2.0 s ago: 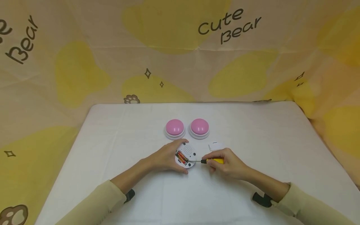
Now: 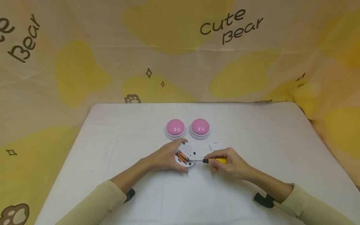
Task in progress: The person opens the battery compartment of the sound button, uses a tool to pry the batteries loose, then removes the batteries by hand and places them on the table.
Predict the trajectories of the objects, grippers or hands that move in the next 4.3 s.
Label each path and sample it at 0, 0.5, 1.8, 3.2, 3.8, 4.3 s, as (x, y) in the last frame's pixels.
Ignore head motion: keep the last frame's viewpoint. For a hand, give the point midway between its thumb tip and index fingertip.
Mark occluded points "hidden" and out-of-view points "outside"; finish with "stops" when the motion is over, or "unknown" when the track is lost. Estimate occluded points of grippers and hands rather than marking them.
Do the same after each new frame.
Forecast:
yellow-handled screwdriver: (212, 161) (212, 160) (229, 133) (243, 125) (241, 125) (245, 128)
right hand: (205, 163) (205, 162) (224, 134) (240, 127) (237, 129) (220, 129)

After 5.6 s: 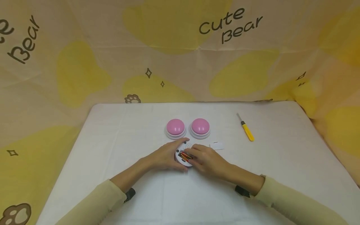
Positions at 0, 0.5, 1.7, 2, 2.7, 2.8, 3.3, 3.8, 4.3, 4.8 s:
red and black battery: (186, 154) (186, 154) (195, 148) (208, 133) (217, 126) stops
right hand: (184, 158) (185, 157) (194, 150) (209, 137) (218, 126) (218, 126) (217, 126) (216, 124) (194, 145) (180, 156)

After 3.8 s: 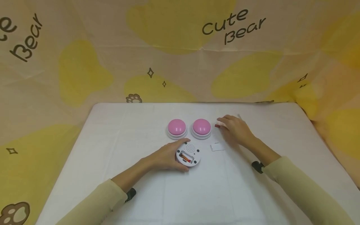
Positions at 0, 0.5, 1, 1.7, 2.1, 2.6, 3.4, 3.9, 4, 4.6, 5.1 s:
red and black battery: (186, 158) (186, 158) (185, 157) hidden hidden (185, 157) (198, 141) (220, 127) (220, 127) (219, 130) (219, 131)
right hand: (218, 125) (196, 145) (182, 156) (179, 158) (179, 158) (180, 159) (193, 143) (215, 128) (215, 128) (214, 132) (214, 132)

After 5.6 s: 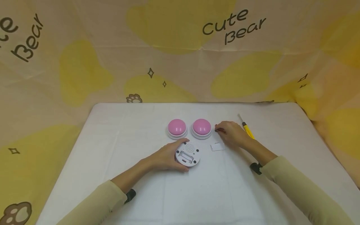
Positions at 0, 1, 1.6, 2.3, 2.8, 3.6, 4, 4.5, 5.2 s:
pink and white sound button: (188, 154) (164, 128) (155, 127) (153, 128) stops
pink and white sound button: (177, 129) (177, 129) (177, 129) (177, 129) (177, 129) (177, 129) (178, 128) (181, 124) (184, 129)
left hand: (187, 155) (162, 128) (152, 128) (150, 128) (152, 125) (177, 126) (178, 126) (180, 122) (183, 127)
right hand: (215, 132) (218, 122) (209, 124) (210, 124) (211, 123) (201, 124) (198, 126) (196, 126) (192, 130)

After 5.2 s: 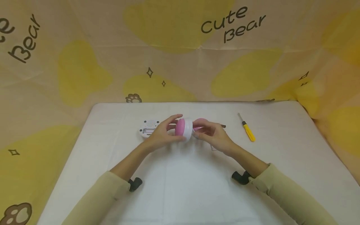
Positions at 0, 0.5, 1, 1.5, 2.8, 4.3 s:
pink and white sound button: (183, 129) (183, 137) (184, 142) (185, 143) (186, 150) (184, 151)
left hand: (182, 127) (184, 137) (183, 141) (185, 144) (186, 152) (184, 153)
right hand: (191, 130) (188, 137) (192, 138) (190, 141) (186, 146) (183, 147)

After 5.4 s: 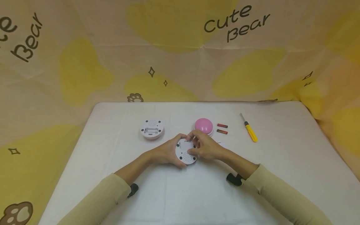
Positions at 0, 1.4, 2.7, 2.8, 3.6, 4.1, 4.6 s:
white battery cover: (187, 145) (186, 145) (187, 144) (187, 144) (207, 140) (224, 139) (235, 144)
right hand: (185, 148) (186, 146) (189, 142) (189, 142) (208, 137) (227, 137) (236, 141)

